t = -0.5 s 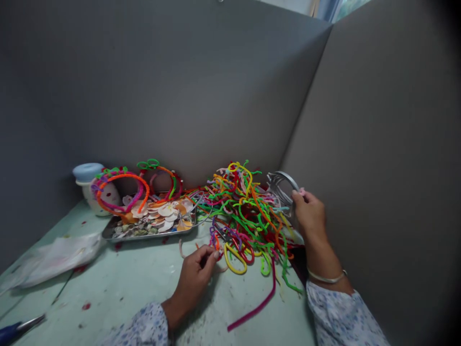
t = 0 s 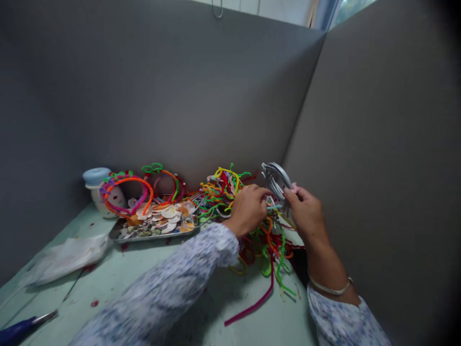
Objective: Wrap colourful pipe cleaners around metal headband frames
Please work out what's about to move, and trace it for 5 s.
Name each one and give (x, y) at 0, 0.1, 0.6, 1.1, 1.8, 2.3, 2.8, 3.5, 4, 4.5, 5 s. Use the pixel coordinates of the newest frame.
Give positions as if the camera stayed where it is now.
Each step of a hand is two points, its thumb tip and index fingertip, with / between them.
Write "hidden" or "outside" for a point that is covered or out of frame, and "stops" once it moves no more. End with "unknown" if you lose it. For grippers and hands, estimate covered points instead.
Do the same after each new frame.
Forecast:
bundle of silver headband frames: (277, 185) (279, 186) (288, 191) (279, 206) (278, 204) (277, 209) (267, 212) stops
single silver headband frame: hidden hidden hidden (274, 180) (283, 161) (222, 178) (201, 270) (214, 252) (216, 249) stops
tangle of colourful pipe cleaners: (232, 199) (230, 198) (241, 208) (242, 212) stops
left hand: (265, 199)/(271, 197) (271, 200)/(274, 194) (256, 193)/(257, 195) (263, 171)/(265, 172) (265, 161)/(268, 162) (217, 197)/(216, 203) (182, 245)/(189, 255) (187, 253)/(191, 269) (191, 267)/(199, 256) (191, 268)/(192, 267) (189, 258)/(192, 267)
right hand: (285, 189)/(283, 188) (285, 189)/(282, 190) (295, 197)/(293, 196) (286, 208)/(283, 210) (275, 206)/(280, 198) (284, 195)/(284, 191) (217, 246)/(215, 253) (234, 247)/(233, 252) (237, 245)/(234, 247) (242, 244)/(238, 249) (245, 246)/(241, 251)

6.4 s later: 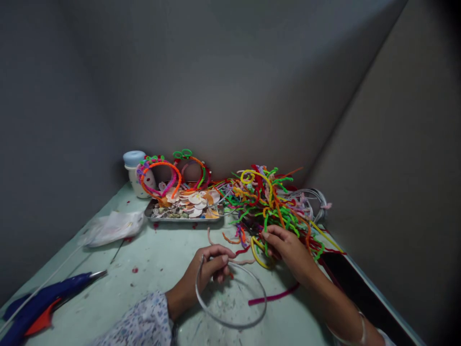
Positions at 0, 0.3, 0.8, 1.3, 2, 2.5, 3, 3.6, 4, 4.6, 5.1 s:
single silver headband frame: (231, 293) (224, 294) (219, 283) (215, 279) (225, 231) (218, 223) (210, 225) (210, 226) (211, 226) (219, 222) (215, 221)
tangle of colourful pipe cleaners: (265, 202) (265, 202) (264, 197) (272, 194) (270, 195) stops
left hand: (230, 256)/(234, 259) (227, 255)/(233, 257) (224, 250)/(229, 252) (222, 247)/(227, 250) (222, 244)/(227, 247) (222, 241)/(227, 241) (225, 244)/(226, 243) stops
right hand: (262, 232)/(264, 241) (266, 229)/(263, 227) (278, 203)/(278, 197) (284, 195)/(286, 196) (286, 198)/(285, 198) (282, 197)/(279, 198) (271, 226)/(273, 227) (276, 217)/(271, 218) (265, 216)/(260, 215) (274, 234)/(277, 238) (279, 209)/(283, 219)

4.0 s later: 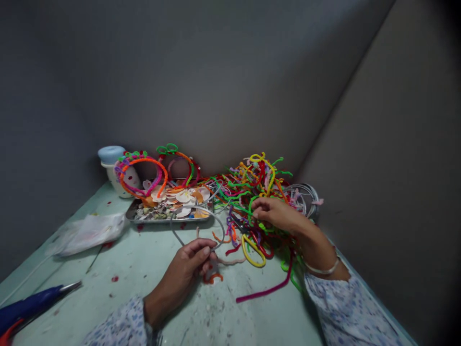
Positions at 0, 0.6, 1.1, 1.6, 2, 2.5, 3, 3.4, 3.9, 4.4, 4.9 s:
single silver headband frame: (198, 228) (207, 223) (202, 222) (201, 224) (195, 227) (194, 228) (197, 210) (198, 210) (204, 197) (231, 187) (227, 200)
tangle of colourful pipe cleaners: (259, 190) (259, 190) (258, 194) (259, 193) (259, 193) (261, 193) (258, 192) (258, 195) (260, 195) (261, 188) (276, 180)
left hand: (212, 247)/(215, 245) (212, 246)/(215, 245) (212, 249)/(214, 245) (213, 248)/(214, 244) (214, 249)/(215, 245) (214, 249)/(214, 246) (211, 235)/(214, 231) (225, 224)/(226, 219) (236, 210)/(235, 213) (260, 204)/(254, 201) (245, 213)/(247, 225)
right hand: (256, 214)/(250, 212) (264, 233)/(267, 236) (270, 208)/(274, 217) (259, 226)/(262, 231) (262, 216)/(259, 219) (267, 195)/(266, 205) (267, 202)/(261, 208) (286, 219)/(300, 228) (289, 196)/(294, 208) (271, 202)/(271, 197) (290, 190)/(290, 182)

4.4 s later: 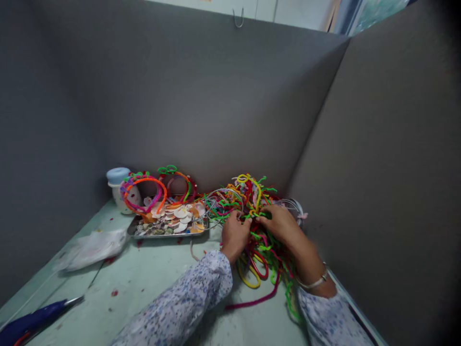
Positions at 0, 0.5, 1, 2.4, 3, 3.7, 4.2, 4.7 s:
single silver headband frame: (224, 204) (219, 216) (224, 205) (200, 187) (185, 261) (197, 239) (195, 239) (193, 241)
tangle of colourful pipe cleaners: (251, 204) (266, 195) (287, 193) (270, 206) stops
green pipe cleaner: hidden hidden hidden (241, 210) (236, 251) (253, 259) (263, 253) (255, 263)
left hand: (249, 220)/(245, 217) (235, 228)/(237, 240) (242, 219)/(242, 217) (227, 203)/(230, 214) (226, 268)/(229, 271) (221, 263)/(223, 276) (219, 269)/(221, 261) (217, 262)/(218, 270)
right hand: (260, 217)/(261, 213) (277, 205)/(277, 198) (296, 203)/(299, 195) (243, 210)/(238, 214) (238, 238)/(236, 238) (222, 259)/(219, 257) (234, 246)/(230, 246) (220, 260)/(218, 255)

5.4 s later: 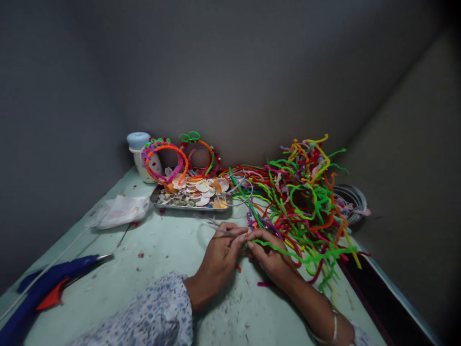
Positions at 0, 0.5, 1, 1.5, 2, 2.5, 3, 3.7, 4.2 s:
single silver headband frame: (222, 228) (220, 222) (221, 219) (225, 216) (239, 211) (245, 211) (254, 214) (259, 222) (259, 224)
green pipe cleaner: (303, 258) (301, 262) (301, 265) (300, 280) (312, 260) (307, 260) (307, 260) (311, 263) (311, 261)
left hand: (242, 236)/(251, 234) (242, 238)/(248, 233) (242, 239)/(251, 233) (247, 242)/(257, 237) (243, 244)/(246, 243) (245, 245)/(249, 246) (245, 248)/(248, 249) (244, 244)/(247, 245) (244, 242)/(245, 244)
right hand: (249, 242)/(248, 243) (247, 242)/(242, 242) (247, 242)/(242, 240) (245, 251)/(237, 244) (251, 239)/(252, 242) (250, 242)/(248, 244) (249, 245)/(250, 245) (249, 239)/(249, 238) (248, 240)/(249, 240)

